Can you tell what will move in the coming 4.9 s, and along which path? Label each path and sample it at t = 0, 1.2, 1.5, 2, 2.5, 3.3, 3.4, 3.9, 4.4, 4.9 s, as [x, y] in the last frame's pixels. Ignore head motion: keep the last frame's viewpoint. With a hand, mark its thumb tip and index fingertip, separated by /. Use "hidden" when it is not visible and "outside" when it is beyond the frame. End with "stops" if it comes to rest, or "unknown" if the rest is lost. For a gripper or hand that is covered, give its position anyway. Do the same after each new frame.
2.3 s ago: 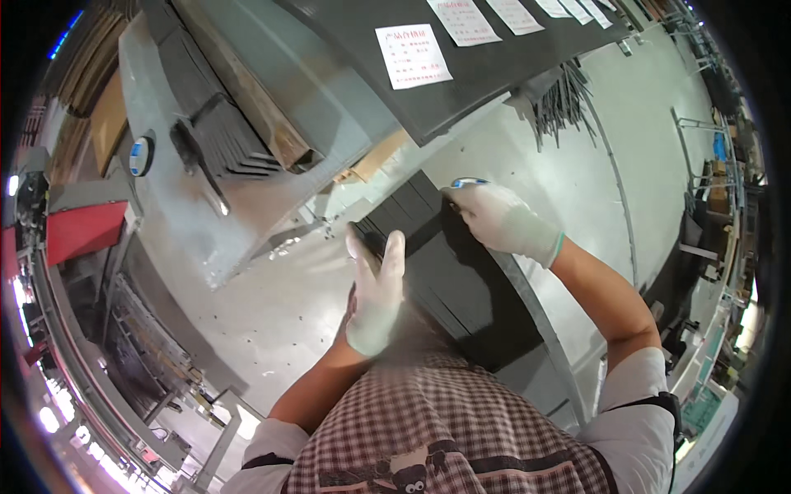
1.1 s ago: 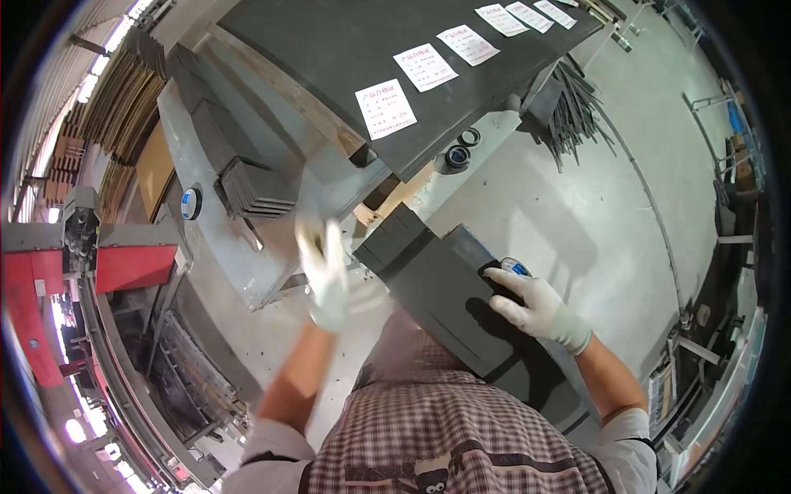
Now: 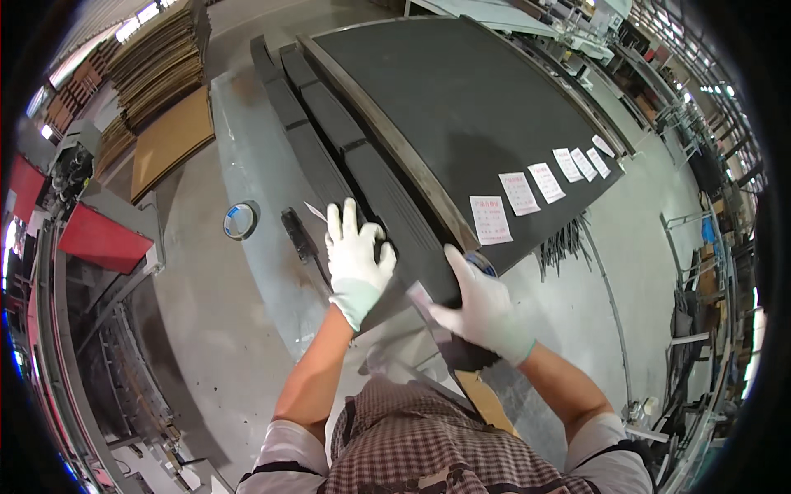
black tape roll with blue core: [480, 263] [521, 203] [527, 193] [531, 195] [571, 272] [547, 282] [544, 283] [529, 288] [538, 294] [548, 299]
bundle of dark gray strips with label: [377, 185] [392, 180] stops
bundle of dark gray strips with label: [414, 136] [415, 147] [415, 153] [507, 205] [479, 219] [479, 219] [479, 219] [479, 219] [497, 269] [534, 273]
left hand: [384, 249]/[377, 234] [475, 248]/[476, 246] [473, 254]/[476, 254] [549, 341]/[544, 331] [539, 313]/[527, 289] [484, 320]/[489, 306] [472, 323]/[478, 317] [532, 304]/[523, 273] [508, 340]/[501, 346] [527, 335]/[519, 328]
right hand: [431, 304]/[452, 246] [559, 328]/[561, 315] [518, 225]/[510, 211] [521, 227]/[508, 209] [565, 303]/[548, 271] [524, 297]/[528, 282] [512, 318]/[519, 296] [545, 287]/[533, 275] [556, 309]/[553, 310] [554, 328]/[533, 309]

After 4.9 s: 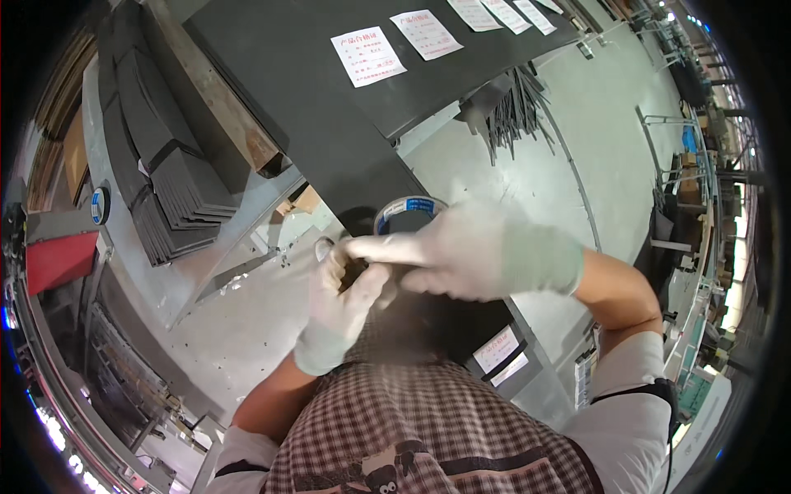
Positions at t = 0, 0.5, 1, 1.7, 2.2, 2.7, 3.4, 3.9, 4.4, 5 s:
black tape roll with blue core: [410, 214] [401, 221] [392, 228] [402, 218] [409, 210] hidden hidden [463, 188] [441, 180] [415, 241]
bundle of dark gray strips with label: [352, 179] [352, 179] [352, 179] [393, 224] [396, 225] [396, 225] [396, 225] [429, 267] [442, 287] [449, 321]
left hand: [380, 274]/[370, 261] [356, 236]/[381, 216] [389, 255]/[383, 233] [373, 256]/[367, 267] [381, 268]/[372, 264] [354, 240]/[383, 211] [411, 227]/[386, 192] [379, 263]/[368, 264] [395, 261]/[369, 235] [387, 295]/[366, 278]
right hand: [424, 264]/[383, 233] [421, 178]/[419, 169] [389, 250]/[380, 193] [456, 211]/[455, 213] [427, 259]/[397, 233] [410, 195]/[409, 176] [436, 195]/[431, 184] [457, 209]/[449, 200] [404, 245]/[428, 197] [417, 316]/[364, 289]

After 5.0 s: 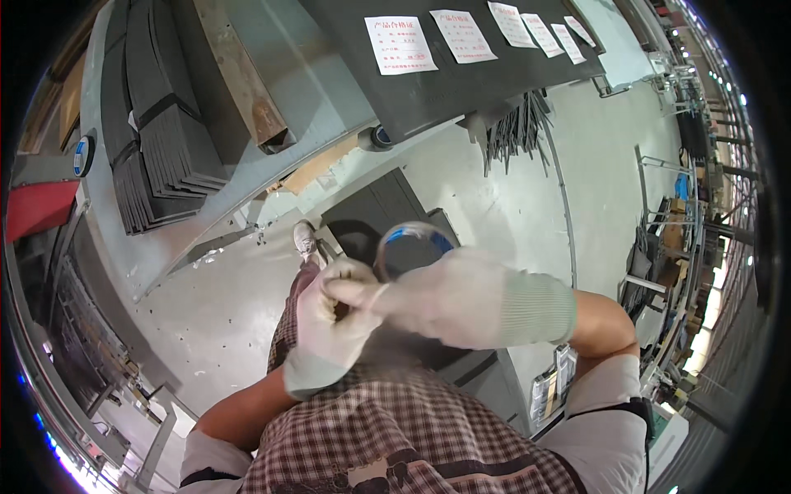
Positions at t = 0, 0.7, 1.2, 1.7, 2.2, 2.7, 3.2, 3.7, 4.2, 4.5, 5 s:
black tape roll with blue core: [414, 249] [394, 239] [380, 232] [450, 225] [488, 222] [459, 279] [369, 163] [459, 243] [501, 285] [498, 211] [465, 43]
long rusty metal bar: [240, 68] [240, 68] [240, 68] [240, 68] outside outside stops
bundle of dark gray strips with label: [445, 352] [445, 352] [445, 352] [445, 352] [445, 352] [428, 318] [224, 83] [177, 20] [184, 44] stops
bundle of dark gray strips with label: [365, 22] [365, 22] [365, 22] [365, 22] [365, 22] [365, 22] [365, 22] [365, 22] [365, 22] outside outside
left hand: [377, 301]/[357, 280] [358, 259]/[376, 228] [407, 238]/[391, 211] [366, 215]/[323, 136] [341, 52]/[277, 33] [310, 209]/[300, 192] [293, 205]/[266, 159] [286, 196]/[210, 136] [404, 165]/[411, 162] [396, 106]/[399, 107] [417, 162]/[429, 161]
right hand: [405, 326]/[354, 292] [377, 258]/[383, 226] [377, 269]/[363, 184] [431, 182]/[429, 184] [481, 225]/[474, 222] [418, 340]/[429, 282] [339, 203]/[357, 156] [215, 86]/[240, 54] [481, 294]/[493, 290] [499, 253]/[512, 238] [445, 77]/[429, 56]

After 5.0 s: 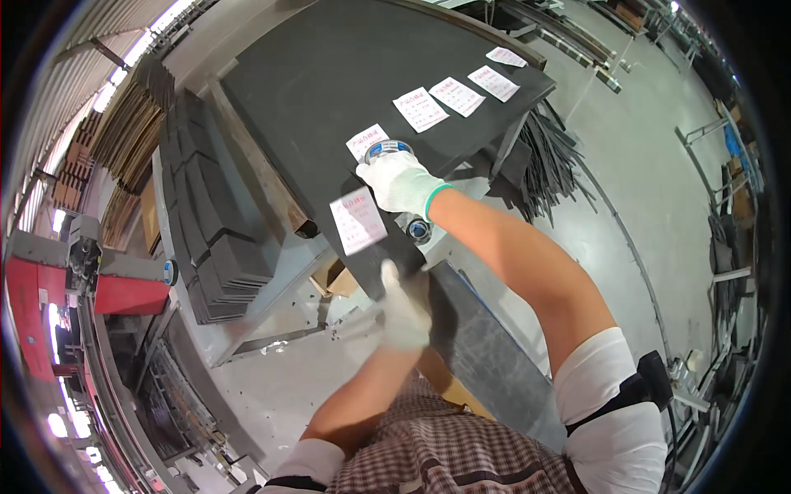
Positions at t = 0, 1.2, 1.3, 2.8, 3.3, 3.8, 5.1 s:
black tape roll with blue core: [388, 151] hidden hidden [406, 285] [391, 296] [379, 306] [388, 261]
bundle of dark gray strips with label: [303, 154] [358, 245] stops
left hand: [383, 262]/[405, 256] [379, 295]/[404, 283] [378, 295]/[397, 286] [388, 311]/[382, 305] [390, 301]/[405, 273] [380, 312]/[380, 304] [369, 292]/[365, 290]
right hand: [381, 188]/[367, 175] [381, 283]/[380, 260] [381, 286]/[380, 265] [407, 317]/[375, 298] [430, 262]/[423, 252] [389, 312]/[389, 274] [394, 302]/[366, 284]

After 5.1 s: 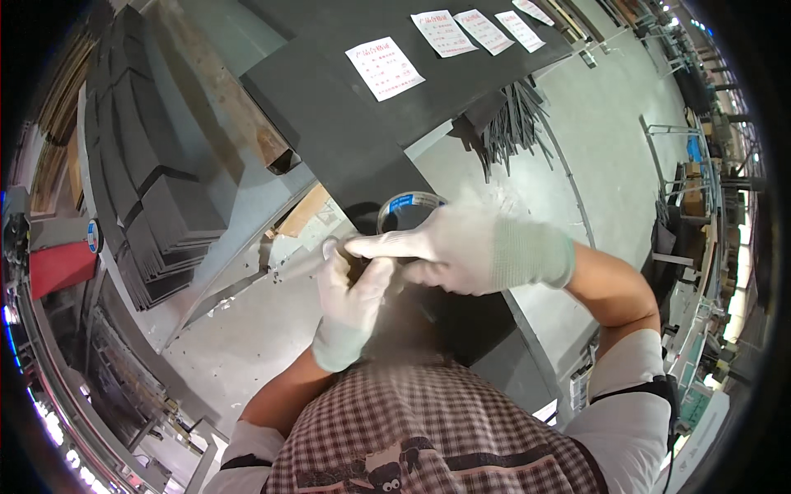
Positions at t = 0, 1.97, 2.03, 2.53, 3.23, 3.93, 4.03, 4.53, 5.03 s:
black tape roll with blue core: [410, 211] [441, 170] [451, 176] [474, 162] [442, 190] [402, 226] [404, 235] [445, 218] [474, 206]
long rusty metal bar: [227, 89] [227, 89] [227, 89] [227, 89] [227, 89] [227, 89] [227, 89] [227, 89] [225, 61]
bundle of dark gray strips with label: [395, 222] [436, 269] [440, 280] [453, 295] stops
left hand: [380, 251]/[369, 247] [386, 221]/[371, 210] [394, 233]/[370, 215] [383, 263]/[376, 237] [371, 253]/[385, 222] [420, 234]/[404, 231] [430, 235]/[405, 206] [432, 244]/[404, 192] [300, 98]/[244, 89]
right hand: [420, 267]/[376, 240] [429, 198]/[436, 194] [414, 230]/[443, 199] [435, 219]/[442, 170] [427, 210]/[416, 197] [397, 256]/[385, 151] [408, 223]/[406, 201] [428, 191]/[435, 188] [472, 210]/[468, 214]

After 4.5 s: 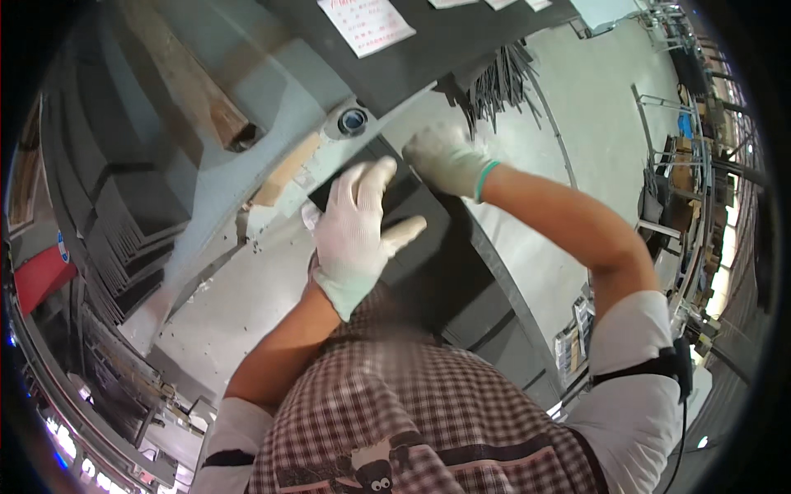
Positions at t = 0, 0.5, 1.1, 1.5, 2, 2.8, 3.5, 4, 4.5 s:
black tape roll with blue core: [433, 191] [463, 175] [488, 235] hidden hidden [527, 225] outside hidden hidden
long rusty metal bar: [192, 74] [176, 33] outside outside outside outside outside hidden hidden
bundle of dark gray strips with label: [451, 284] [451, 284] [448, 291] [247, 181] [86, 85] [122, 86] [122, 86] hidden hidden
bundle of dark gray strips with label: [346, 15] [346, 15] [346, 15] [346, 15] [346, 15] [346, 15] outside outside hidden
left hand: [418, 222]/[386, 165] [263, 62]/[200, 59] [325, 211]/[294, 199] [186, 103]/[184, 109] [232, 165]/[152, 162] [395, 106]/[395, 104] [418, 134]/[419, 135] [480, 278]/[478, 271] [557, 389]/[560, 386]
right hand: [412, 158]/[420, 155] [462, 180]/[457, 182] [448, 294]/[459, 233] [429, 299]/[433, 230] [157, 152]/[193, 95] [506, 233]/[518, 234] [426, 40]/[413, 23] [516, 294]/[527, 253] [533, 393]/[549, 385]

